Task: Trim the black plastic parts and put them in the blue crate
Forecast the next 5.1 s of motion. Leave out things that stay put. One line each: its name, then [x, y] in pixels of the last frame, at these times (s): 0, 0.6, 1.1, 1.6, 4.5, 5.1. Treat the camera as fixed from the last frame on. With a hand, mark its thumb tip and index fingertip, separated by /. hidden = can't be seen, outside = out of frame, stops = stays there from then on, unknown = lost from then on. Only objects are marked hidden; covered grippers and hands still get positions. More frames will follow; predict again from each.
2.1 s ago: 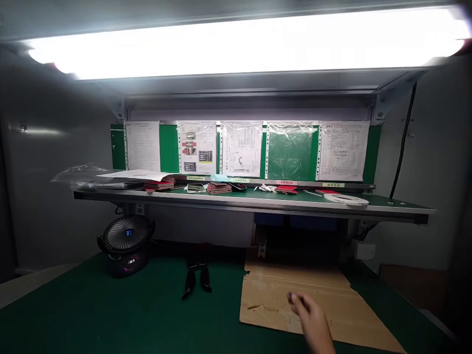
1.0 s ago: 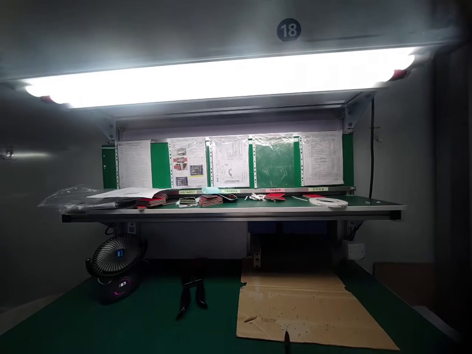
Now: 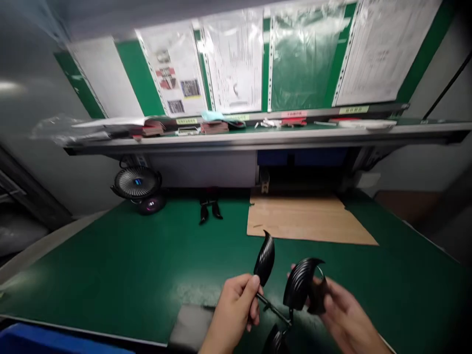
curved black plastic part: [264, 259] [322, 314] [239, 241] [249, 248] [229, 288] [238, 287]
curved black plastic part: [275, 341] [277, 318] [279, 302] [280, 315] [252, 290] [252, 290]
curved black plastic part: [299, 283] [297, 299] [290, 253] [297, 263] stops
curved black plastic part: [317, 294] [309, 311] [309, 279] [308, 258] stops
black plastic runner sprue: [274, 309] [284, 324] [262, 273] [266, 280] hidden hidden
white-handled craft knife: hidden [326, 291] [326, 291] [326, 291] hidden [265, 324]
left hand: [257, 276]/[260, 298] [288, 344]/[282, 330] [249, 274]/[254, 277] [255, 278]/[258, 280] [225, 265]/[229, 270] [228, 266]/[237, 276]
right hand: [325, 295]/[303, 280] [295, 282]/[282, 287] [290, 254]/[293, 257] [282, 320]/[264, 329] unknown

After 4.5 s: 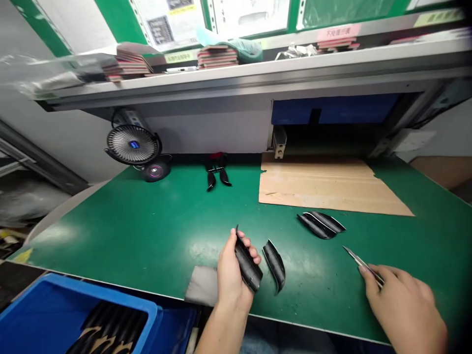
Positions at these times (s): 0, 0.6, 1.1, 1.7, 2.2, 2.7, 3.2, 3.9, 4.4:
curved black plastic part: [247, 264] [266, 271] [256, 274] [254, 272] [262, 260] [247, 243] [241, 238] stops
curved black plastic part: [274, 264] [274, 264] [274, 264] [274, 264] [274, 264] [277, 271] [255, 263] [248, 273] [253, 274]
white-handled craft knife: hidden [295, 304] [289, 302] [289, 298] [296, 293] [307, 289] [312, 286] [280, 307] [283, 301]
left hand: [236, 231]/[241, 236] [241, 232]/[253, 244] [235, 238]/[251, 253] [233, 238]/[243, 248] [242, 224]/[250, 235] [251, 218]/[250, 216] [244, 230]/[257, 239] [234, 233]/[247, 247] [234, 237]/[249, 251]

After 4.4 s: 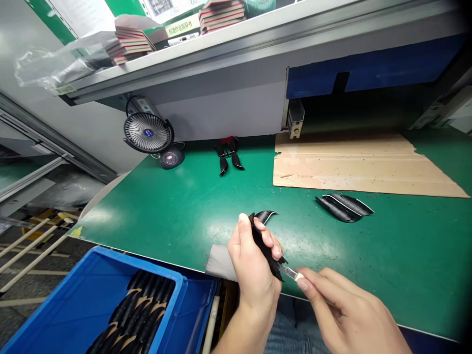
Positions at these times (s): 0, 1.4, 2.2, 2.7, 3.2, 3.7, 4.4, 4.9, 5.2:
curved black plastic part: [266, 250] [272, 218] [266, 215] stops
curved black plastic part: [337, 209] [318, 216] [282, 250] [270, 249] [265, 255] [264, 257] [278, 258] [278, 244] [289, 252]
white-handled craft knife: [299, 278] [327, 221] [334, 268] [304, 271] [302, 277] [303, 271] [323, 263] [360, 293] [358, 280]
left hand: [246, 215]/[262, 229] [266, 205]/[273, 206] [259, 216]/[263, 231] [241, 217]/[257, 232] [238, 225]/[257, 251] [239, 228]/[258, 255] [260, 223]/[278, 254] [248, 213]/[255, 232] [256, 213]/[264, 236]
right hand: [308, 289]/[296, 281] [325, 222]/[313, 222] [327, 278]/[316, 248] [310, 284]/[294, 264] [306, 282]/[297, 291] [309, 279]/[303, 286] [301, 261]/[298, 267] [317, 282]/[318, 282] [328, 268]/[319, 262]

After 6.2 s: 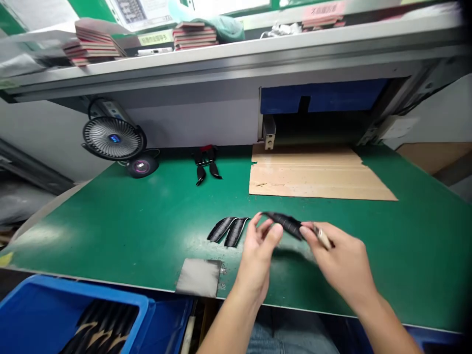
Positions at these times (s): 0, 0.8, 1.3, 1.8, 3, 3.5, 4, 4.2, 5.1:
curved black plastic part: [236, 231] [236, 231] [236, 231] [236, 231] [236, 231] [232, 236] [196, 351] [192, 304] [164, 302]
curved black plastic part: [285, 224] [229, 266] [229, 268] [236, 262] [289, 244] [291, 249] stops
white-handled craft knife: [323, 238] [256, 284] [262, 277] [291, 285] [316, 259] hidden hidden hidden hidden
left hand: [272, 222]/[263, 215] [206, 235]/[219, 258] [209, 240]/[221, 267] [212, 233]/[221, 257] [250, 255]/[238, 244] [234, 251]/[233, 250] [192, 325]/[201, 335] [150, 285]/[157, 282] [137, 268]/[140, 267]
right hand: [306, 230]/[302, 228] [270, 295]/[259, 288] [277, 287]/[268, 283] [282, 284]/[287, 271] [303, 259]/[311, 264] unknown

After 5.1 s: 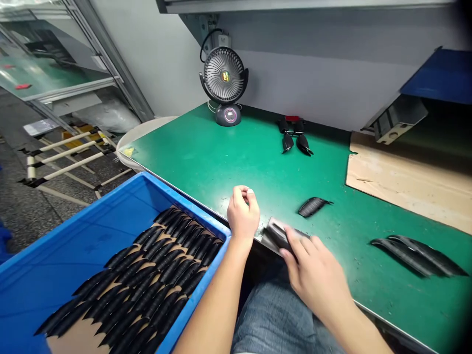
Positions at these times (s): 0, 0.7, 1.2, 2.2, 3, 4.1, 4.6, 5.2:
curved black plastic part: [282, 236] [318, 275] [322, 286] [301, 246] [302, 243] outside outside outside
left hand: [250, 193]/[251, 194] [254, 193]/[255, 194] [256, 193]/[256, 194] [254, 193]/[254, 195] [257, 193]/[257, 194] outside outside outside
right hand: [296, 267]/[296, 241] [315, 268]/[319, 249] [319, 279]/[326, 258] [304, 260]/[312, 241] [315, 266]/[315, 241] outside outside outside

